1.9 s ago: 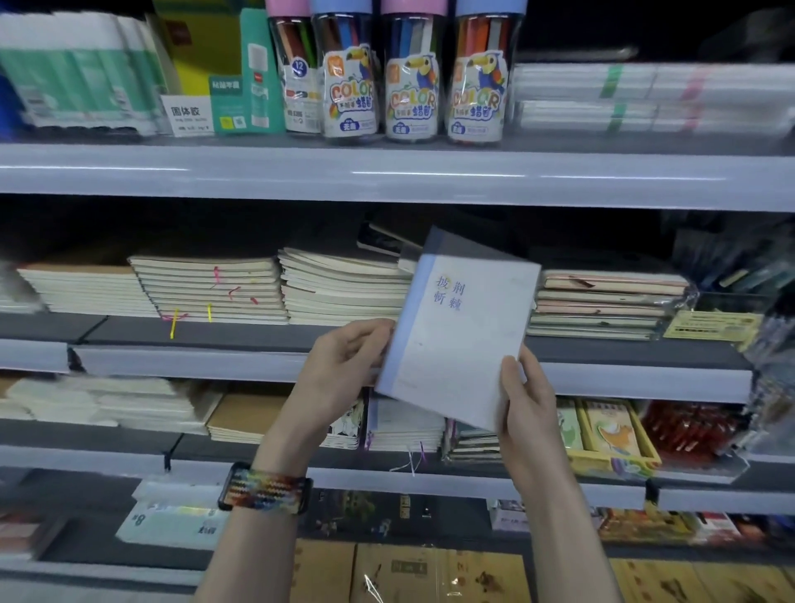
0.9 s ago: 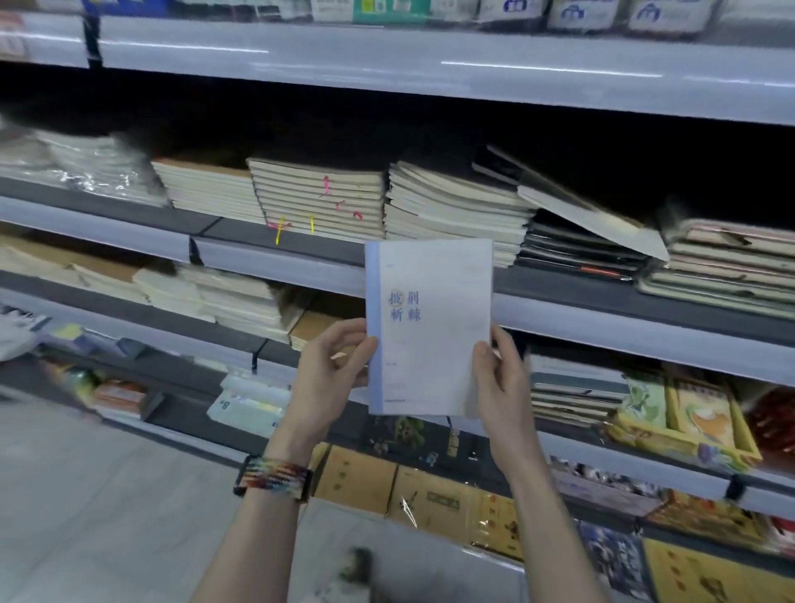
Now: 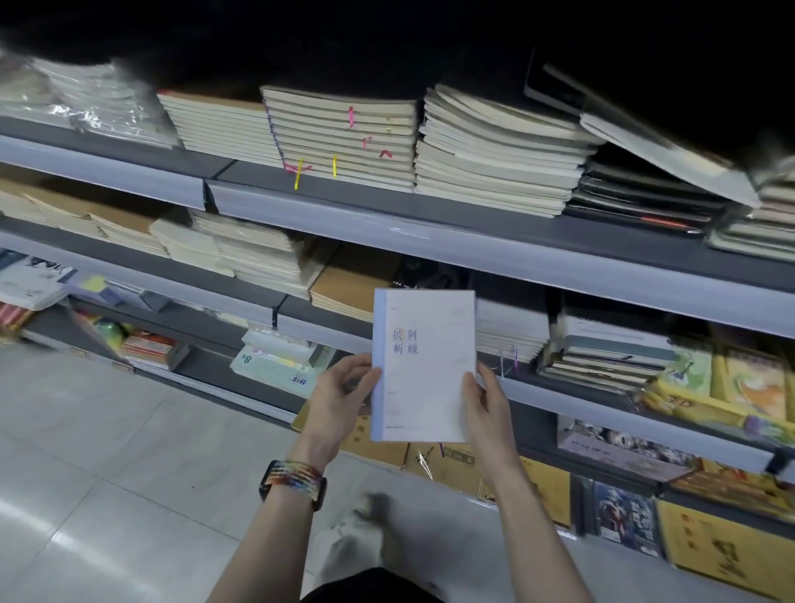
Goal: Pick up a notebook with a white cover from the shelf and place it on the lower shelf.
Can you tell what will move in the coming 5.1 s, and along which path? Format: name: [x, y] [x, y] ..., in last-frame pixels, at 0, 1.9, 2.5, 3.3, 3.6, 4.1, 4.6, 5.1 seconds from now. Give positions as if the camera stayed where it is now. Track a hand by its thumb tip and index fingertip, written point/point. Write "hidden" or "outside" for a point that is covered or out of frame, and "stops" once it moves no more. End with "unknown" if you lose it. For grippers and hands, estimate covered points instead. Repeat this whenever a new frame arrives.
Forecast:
white notebook with blue spine: [424, 364] [499, 318] stops
left hand: [376, 372]/[377, 365] [469, 303]/[469, 302] [468, 298]/[472, 307] [463, 305]/[470, 323] [462, 309]/[468, 328] [459, 323]/[466, 333] stops
right hand: [466, 375]/[460, 361] [537, 324]/[542, 322] [546, 316]/[544, 320] [567, 318]/[557, 329] [566, 328]/[556, 337] [564, 326]/[548, 341] [562, 325]/[547, 341] [557, 326]/[546, 340]

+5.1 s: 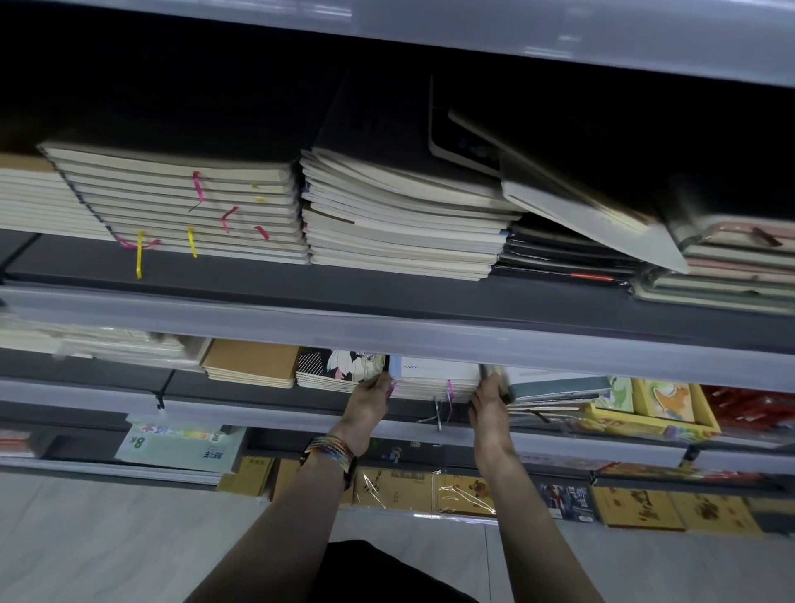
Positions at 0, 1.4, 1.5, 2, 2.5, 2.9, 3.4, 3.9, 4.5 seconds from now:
white notebook with blue spine: [435, 368] [437, 367] [438, 367] [438, 367] [438, 368] [439, 368] [440, 368] [469, 385] [469, 385]
left hand: [389, 376]/[397, 385] [407, 383]/[399, 365] [399, 386]/[396, 365] [398, 383]/[391, 366] [395, 380]/[388, 365] [395, 382]/[390, 365] [397, 372]/[386, 359] [440, 366]/[434, 358] [566, 374]/[559, 370]
right hand: [492, 370]/[482, 376] [487, 370]/[486, 373] [487, 372]/[486, 375] [485, 375]/[488, 368] [485, 374]/[487, 365] [486, 372]/[487, 364] [490, 374]/[494, 365] [543, 387]/[541, 368] [700, 410]/[692, 385]

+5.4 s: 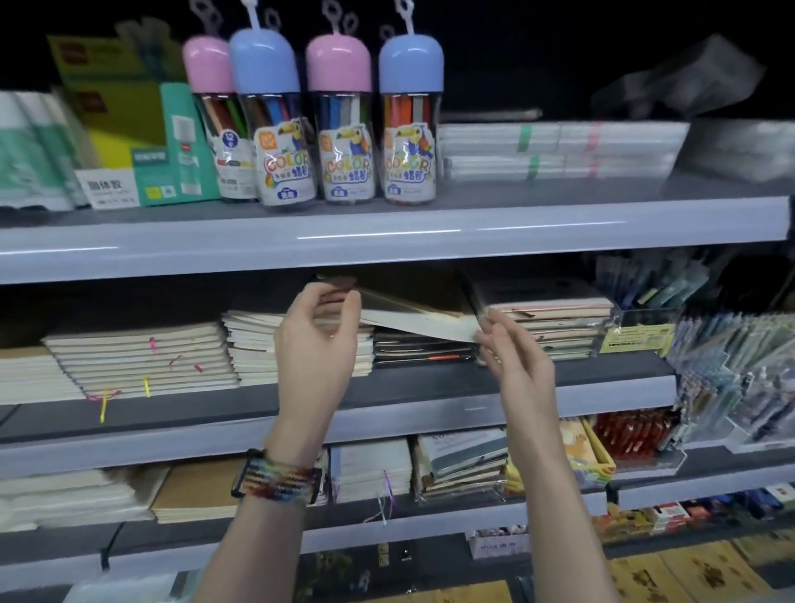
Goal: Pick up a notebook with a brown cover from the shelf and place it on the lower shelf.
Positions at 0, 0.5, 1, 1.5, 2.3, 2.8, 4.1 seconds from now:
brown kraft notebook: [404, 291] [408, 296] [411, 298] [404, 319] [434, 393] [392, 417] [176, 579]
left hand: [353, 292]/[352, 291] [352, 278]/[338, 296] [354, 273]/[339, 284] [346, 301]/[333, 291] [366, 395]/[333, 353] [329, 421]/[327, 417] [78, 576]/[89, 569]
right hand: [493, 329]/[486, 310] [469, 297]/[476, 293] [472, 295]/[480, 296] [499, 333]/[496, 321] [465, 417]/[474, 398] [420, 421]/[422, 404] [158, 557]/[167, 540]

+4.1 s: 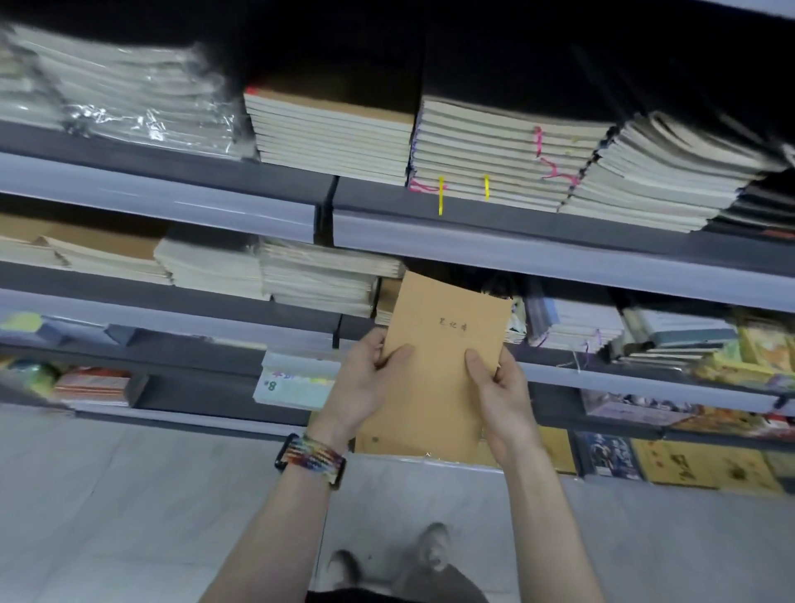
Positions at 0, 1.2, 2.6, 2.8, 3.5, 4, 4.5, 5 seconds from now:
brown kraft notebook: [435, 369] [424, 310] [416, 302] stops
left hand: [408, 347]/[407, 344] [389, 315]/[390, 305] [380, 333]/[376, 313] [388, 329]/[375, 303] [384, 330]/[380, 314] [387, 333]/[378, 316] [384, 327]/[388, 315] [392, 324]/[382, 304]
right hand: [471, 350]/[468, 338] [441, 298]/[446, 297] [428, 331]/[444, 296] [430, 330]/[442, 294] [434, 324]/[452, 290] [438, 340]/[458, 304] [440, 339]/[457, 304] [438, 333]/[456, 303]

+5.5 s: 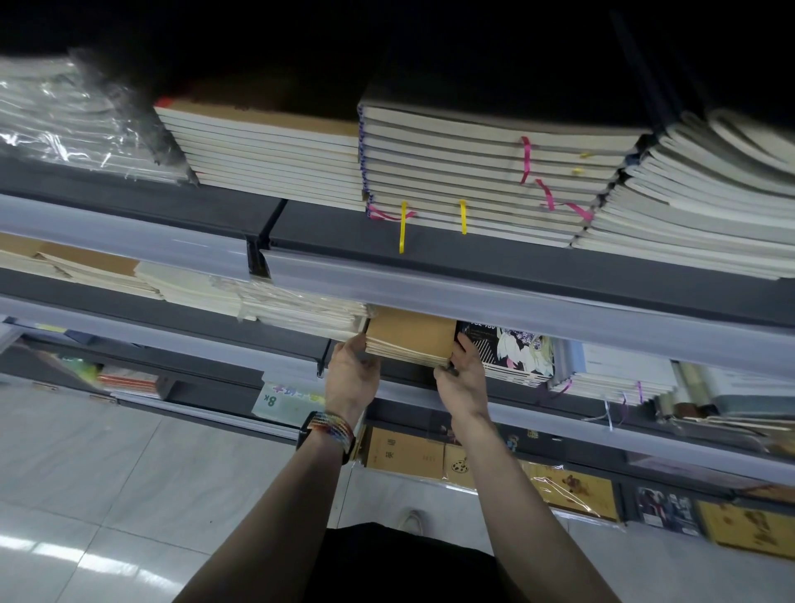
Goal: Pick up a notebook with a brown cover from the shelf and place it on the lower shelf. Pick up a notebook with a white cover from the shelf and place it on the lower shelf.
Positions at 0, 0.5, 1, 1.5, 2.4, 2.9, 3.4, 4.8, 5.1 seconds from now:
left hand: [373, 360]/[370, 345] [372, 362]/[366, 347] [374, 369]/[371, 349] [372, 372]/[375, 359] [366, 366]/[369, 347] [367, 365]/[368, 345] [366, 356]/[361, 341] outside outside
right hand: [434, 374]/[457, 336] [436, 378]/[458, 339] [439, 382]/[459, 346] [445, 397]/[452, 363] [437, 397]/[449, 361] [439, 394]/[452, 360] [450, 391]/[459, 369] outside outside

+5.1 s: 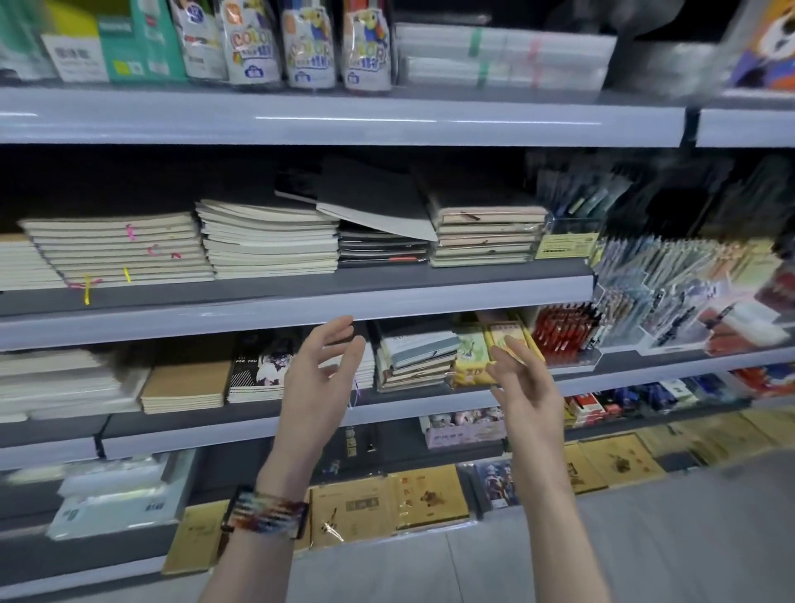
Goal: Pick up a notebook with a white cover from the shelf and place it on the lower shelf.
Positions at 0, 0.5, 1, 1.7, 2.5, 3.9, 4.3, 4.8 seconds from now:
large plain white notebook: [374, 203] [374, 203] [371, 203] [367, 212] [360, 246] [350, 386] [261, 409] outside
left hand: [358, 337]/[352, 317] [341, 266]/[335, 249] [338, 206]/[344, 220] [324, 228]/[342, 246] [303, 288]/[317, 294] [302, 406]/[309, 397] [202, 444]/[213, 437] outside
right hand: [496, 363]/[503, 336] [465, 293]/[468, 273] [456, 256]/[461, 237] [431, 268]/[439, 256] [404, 276]/[408, 276] [390, 395]/[389, 365] [305, 411]/[299, 381] [27, 463]/[5, 428]

